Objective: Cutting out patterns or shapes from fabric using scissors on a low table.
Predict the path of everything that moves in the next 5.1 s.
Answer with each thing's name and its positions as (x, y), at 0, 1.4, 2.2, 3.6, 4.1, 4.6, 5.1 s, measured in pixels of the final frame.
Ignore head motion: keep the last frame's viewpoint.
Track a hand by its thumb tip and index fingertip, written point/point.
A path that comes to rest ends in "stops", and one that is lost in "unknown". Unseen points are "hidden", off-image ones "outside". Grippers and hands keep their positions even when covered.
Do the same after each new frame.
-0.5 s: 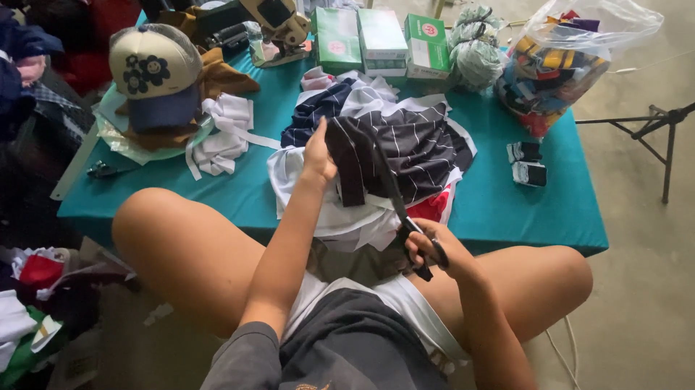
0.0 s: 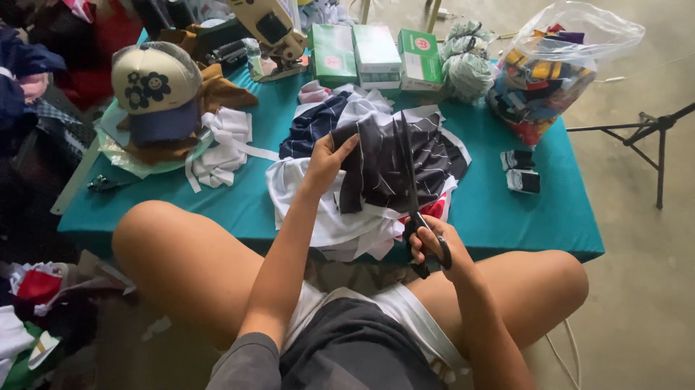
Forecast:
large black scissors: (414, 199) (411, 197) (385, 216) (380, 207) (375, 209) (378, 206) (380, 205)
left hand: (363, 135)/(363, 142) (360, 145)/(361, 147) (316, 127)/(325, 124) (368, 138)/(363, 141) (332, 131)/(344, 153) (346, 140)/(355, 160) (349, 138)/(359, 160)
right hand: (418, 226)/(408, 226) (416, 226)/(405, 224) (409, 254)/(386, 252) (380, 249)/(372, 233) (377, 253)/(369, 231) (381, 248)/(371, 228) (381, 243)/(374, 227)

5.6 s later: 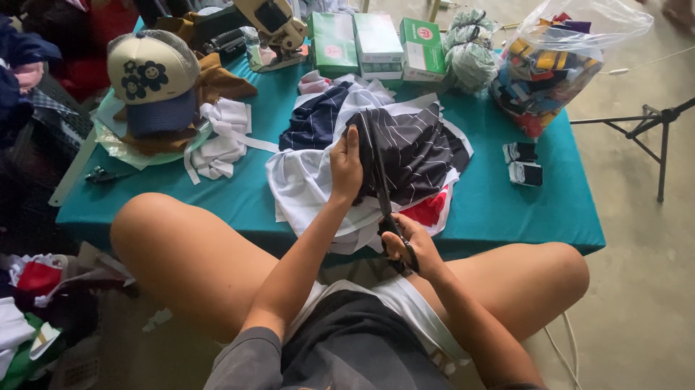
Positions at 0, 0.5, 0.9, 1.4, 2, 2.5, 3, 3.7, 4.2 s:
large black scissors: (384, 200) (388, 200) (390, 200) (386, 213) (453, 174) (464, 171) (466, 174) (459, 171) (463, 167)
left hand: (350, 130)/(359, 152) (351, 126)/(359, 151) (355, 130)/(360, 155) (327, 130)/(340, 137) (336, 127)/(334, 136) (346, 128)/(349, 138) (352, 129)/(352, 145) (347, 133)/(345, 138) (361, 140)/(360, 142)
right hand: (383, 236)/(378, 224) (385, 234)/(382, 222) (388, 235)/(386, 223) (405, 233)/(391, 246) (446, 183)/(439, 202) (446, 184)/(438, 197) (454, 190)/(465, 192) (456, 178)/(455, 182) (443, 193)/(456, 189)

